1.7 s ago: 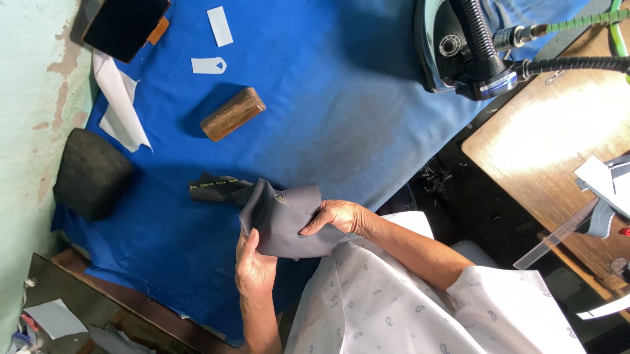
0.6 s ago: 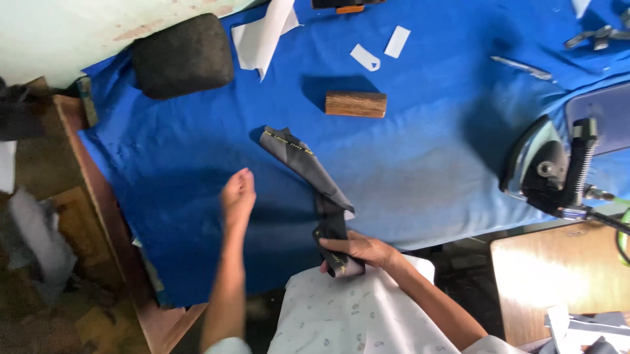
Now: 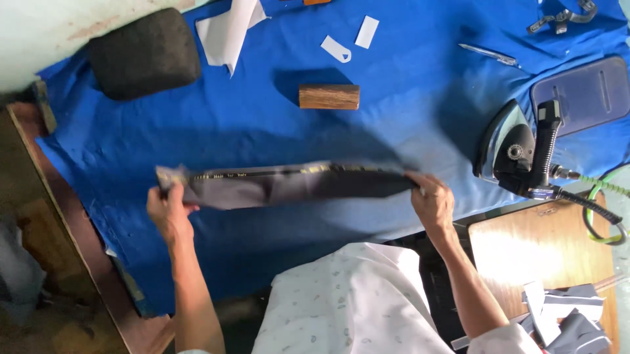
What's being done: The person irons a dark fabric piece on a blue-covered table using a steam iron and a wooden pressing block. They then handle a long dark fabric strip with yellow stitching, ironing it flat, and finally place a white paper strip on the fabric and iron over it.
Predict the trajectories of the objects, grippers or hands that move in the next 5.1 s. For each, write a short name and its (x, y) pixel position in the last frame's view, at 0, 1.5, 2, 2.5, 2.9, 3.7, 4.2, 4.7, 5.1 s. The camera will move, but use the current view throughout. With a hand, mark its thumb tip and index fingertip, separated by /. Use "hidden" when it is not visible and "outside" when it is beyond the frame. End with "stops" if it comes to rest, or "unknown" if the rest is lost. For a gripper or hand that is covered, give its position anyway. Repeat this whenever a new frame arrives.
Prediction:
dark fabric strip with yellow stripe: (290, 187) (299, 158) (309, 165) (317, 171) (323, 175) (348, 163) (353, 156) (313, 209) (317, 208)
dark fabric strip with yellow stripe: (290, 187) (290, 163) (294, 161) (298, 159) (301, 157) (177, 149) (198, 147) stops
gray fabric scrap: (15, 275) (15, 275) outside outside hidden hidden hidden hidden hidden
left hand: (179, 181)/(174, 186) (199, 214)/(197, 210) (2, 248)/outside outside (297, 210)/(294, 203) (110, 226)/(108, 218) (285, 140)/(285, 121) (180, 245)/(177, 230) (198, 242)/(181, 252)
right hand: (413, 186)/(407, 176) (267, 194)/(274, 188) unknown

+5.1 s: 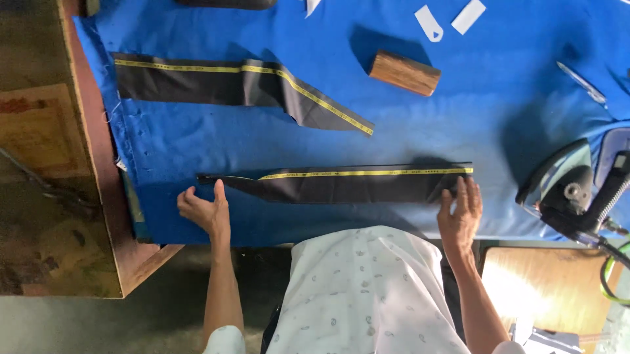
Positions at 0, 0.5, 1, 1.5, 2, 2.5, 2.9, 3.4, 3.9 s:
dark fabric strip with yellow stripe: (340, 186) (324, 184) (330, 181) (323, 179) (363, 176) stops
left hand: (216, 184)/(195, 189) (182, 173)/(174, 171) (266, 188)/(264, 173) (250, 185)/(244, 170) (315, 169)/(321, 161) (349, 245)/(349, 228) (369, 286)/(375, 282) (389, 285)/(395, 284) (399, 290)/(405, 289)
right hand: (447, 190)/(460, 178) (426, 201)/(445, 187) (428, 195)/(445, 177) (494, 223)/(514, 218) (426, 329)/(424, 326) outside outside outside outside

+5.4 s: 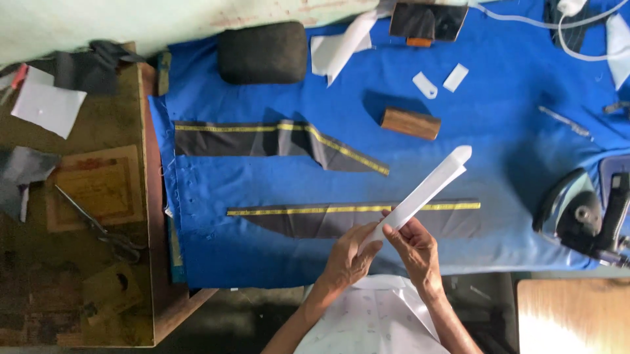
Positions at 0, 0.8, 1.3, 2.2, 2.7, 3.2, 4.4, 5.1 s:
long white paper strip: (418, 202) (471, 244) (344, 217) (352, 216) stops
long white paper strip: (421, 194) (204, 135) (246, 158) stops
left hand: (384, 242)/(382, 225) (199, 171)/(187, 168) (304, 210)/(306, 217) (277, 216)/(275, 222) stops
right hand: (384, 228)/(389, 210) (513, 199)/(504, 202) (375, 237)/(394, 241) (442, 213)/(449, 214) (441, 210)/(453, 214) (440, 213)/(452, 216) (450, 214)/(463, 216) (447, 216)/(466, 217)

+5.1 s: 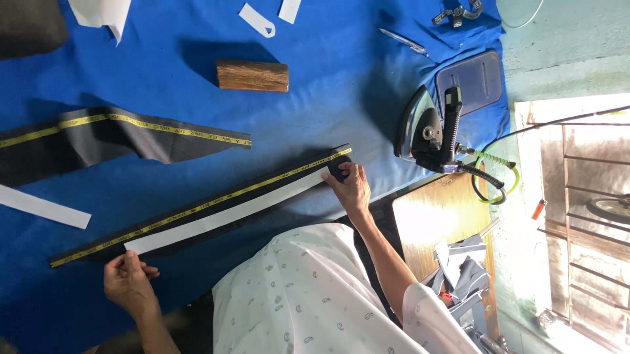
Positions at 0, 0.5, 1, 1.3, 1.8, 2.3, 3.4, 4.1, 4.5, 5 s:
long white paper strip: (230, 214) (231, 214) (231, 215) (231, 215) (231, 215) (232, 214) (234, 214) (250, 207) (240, 210) (231, 213)
left hand: (129, 250)/(131, 254) (128, 249)/(130, 255) (130, 248)/(130, 255) (129, 248)/(128, 256) (129, 248)/(128, 255) (122, 251)/(127, 254) (137, 249)/(129, 253) (244, 224)/(237, 209) (270, 213)/(269, 196) (286, 213)/(286, 196)

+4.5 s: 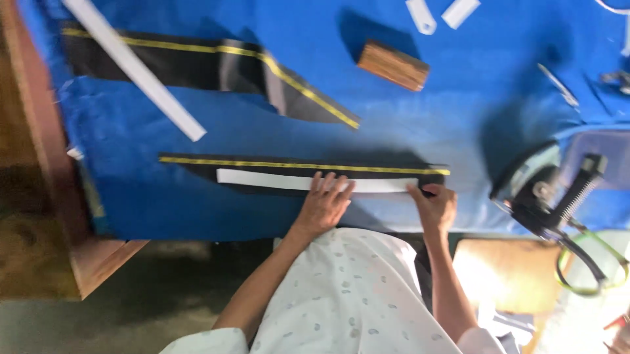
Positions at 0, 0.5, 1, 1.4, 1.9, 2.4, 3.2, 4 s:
steam iron: (543, 192) (543, 192) (542, 192) (523, 198) (415, 192) (395, 187) (394, 184) (398, 182)
left hand: (348, 199)/(357, 183) (363, 206)/(372, 191) (367, 206)/(377, 191) (368, 205)/(378, 190) (361, 203)/(370, 188) (297, 199)/(300, 184) (291, 200)/(287, 183) (282, 204)/(282, 190)
right hand: (408, 188)/(425, 190) (413, 184)/(428, 188) (570, 168)/(591, 189) (529, 175)/(529, 196) (408, 218)/(414, 206) (381, 217)/(391, 201) (402, 224)/(396, 184) (377, 220)/(396, 200)

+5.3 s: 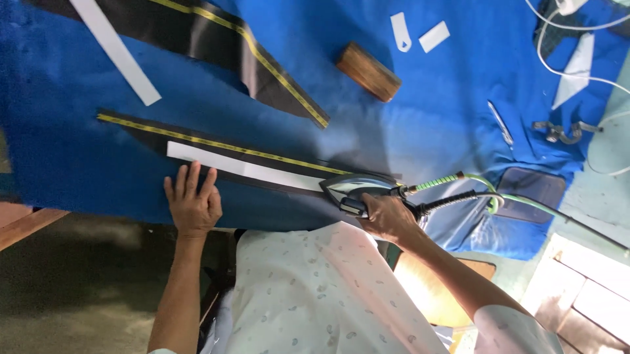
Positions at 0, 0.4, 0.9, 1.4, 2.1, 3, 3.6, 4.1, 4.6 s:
long white paper strip: (264, 174) (264, 174) (264, 174) (264, 174) (264, 174) (272, 172) (283, 177) (296, 194) (303, 201)
steam iron: (366, 194) (371, 195) (382, 198) (394, 201) (350, 196) (373, 202) stops
left hand: (212, 185)/(217, 168) (213, 184)/(218, 168) (214, 183)/(219, 167) (213, 184)/(219, 166) (210, 182)/(217, 167) (42, 176)/(24, 161) outside outside unknown
right hand: (355, 221)/(369, 212) (362, 223)/(375, 213) (377, 223)/(386, 214) (391, 220)/(395, 213) (344, 222)/(351, 208) (221, 173)/(214, 158) (184, 159)/(189, 157) (322, 185)/(344, 168) (338, 208)/(358, 192)

